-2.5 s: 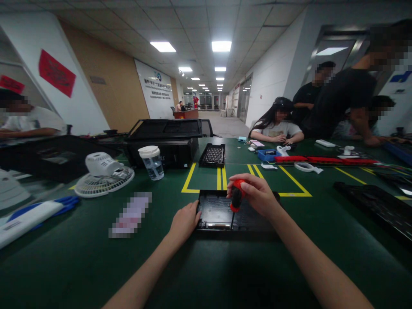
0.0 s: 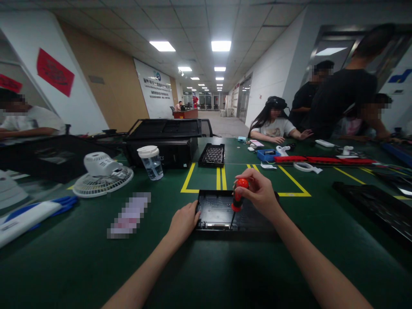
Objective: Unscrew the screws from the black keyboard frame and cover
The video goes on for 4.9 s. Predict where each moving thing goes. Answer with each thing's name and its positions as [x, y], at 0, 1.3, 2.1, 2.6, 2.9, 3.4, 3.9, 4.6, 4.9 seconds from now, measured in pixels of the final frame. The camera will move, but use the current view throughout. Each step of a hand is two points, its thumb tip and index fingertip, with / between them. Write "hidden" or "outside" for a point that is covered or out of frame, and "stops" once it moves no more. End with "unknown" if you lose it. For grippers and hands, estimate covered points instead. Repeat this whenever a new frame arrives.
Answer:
right hand: [236, 189]/[239, 181] [234, 188]/[244, 185] [251, 182]/[246, 184] [243, 179]/[233, 179] [244, 180]/[235, 180] [243, 183]/[235, 181] [241, 186]/[236, 182] [239, 184]/[238, 179] [238, 184]/[240, 180]

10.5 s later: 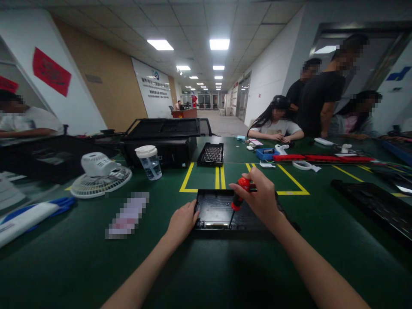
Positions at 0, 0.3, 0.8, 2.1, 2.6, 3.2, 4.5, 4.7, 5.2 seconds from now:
right hand: [232, 185]/[246, 187] [232, 185]/[247, 189] [247, 181]/[244, 187] [237, 192]/[230, 185] [238, 191]/[233, 183] [235, 192]/[235, 182] [229, 190]/[234, 182] [228, 190]/[236, 185] [228, 184]/[238, 185]

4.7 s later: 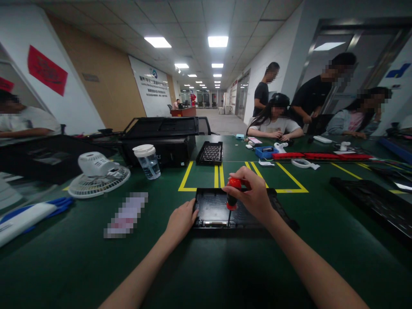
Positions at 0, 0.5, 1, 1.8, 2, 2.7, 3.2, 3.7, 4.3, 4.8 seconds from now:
red and black screwdriver: [232, 201] [232, 200] [232, 200] [243, 180] [248, 178] [250, 179] [248, 181] [249, 178] [246, 182] [243, 184]
small black screw: hidden hidden hidden hidden hidden hidden hidden [211, 204] [210, 212] [210, 212]
left hand: [197, 210]/[197, 199] [197, 210]/[197, 199] [198, 209]/[197, 199] [208, 207]/[208, 201] [216, 206]/[217, 201] [226, 201]/[225, 201] [224, 197]/[223, 197] [211, 205]/[211, 201] [210, 212]/[210, 208] [210, 212]/[211, 209]
right hand: [225, 188]/[233, 183] [225, 182]/[235, 183] [222, 184]/[233, 181] [245, 172]/[250, 158] [252, 166]/[258, 153] [253, 168]/[260, 153] [255, 168]/[259, 154] [266, 162]/[270, 150] [264, 169]/[269, 153] [262, 171]/[267, 155]

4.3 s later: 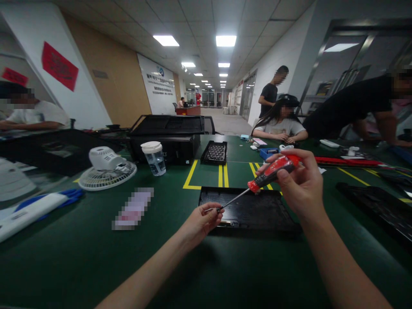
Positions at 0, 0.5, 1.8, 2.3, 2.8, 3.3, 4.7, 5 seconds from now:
red and black screwdriver: [259, 182] [256, 183] [245, 194] [245, 189] [233, 188] [210, 191] stops
small black screw: [218, 210] [218, 210] [217, 211] [215, 209] [212, 218] hidden hidden hidden
left hand: [219, 210]/[218, 206] [219, 210]/[218, 207] [215, 209]/[217, 206] [199, 201]/[200, 200] [198, 209]/[199, 205] stops
right hand: [279, 170]/[284, 154] [277, 172]/[281, 156] [257, 198]/[263, 178] [258, 187]/[264, 164] [240, 177]/[239, 157] [211, 180]/[207, 164] [207, 185]/[202, 169] [208, 186]/[203, 170]

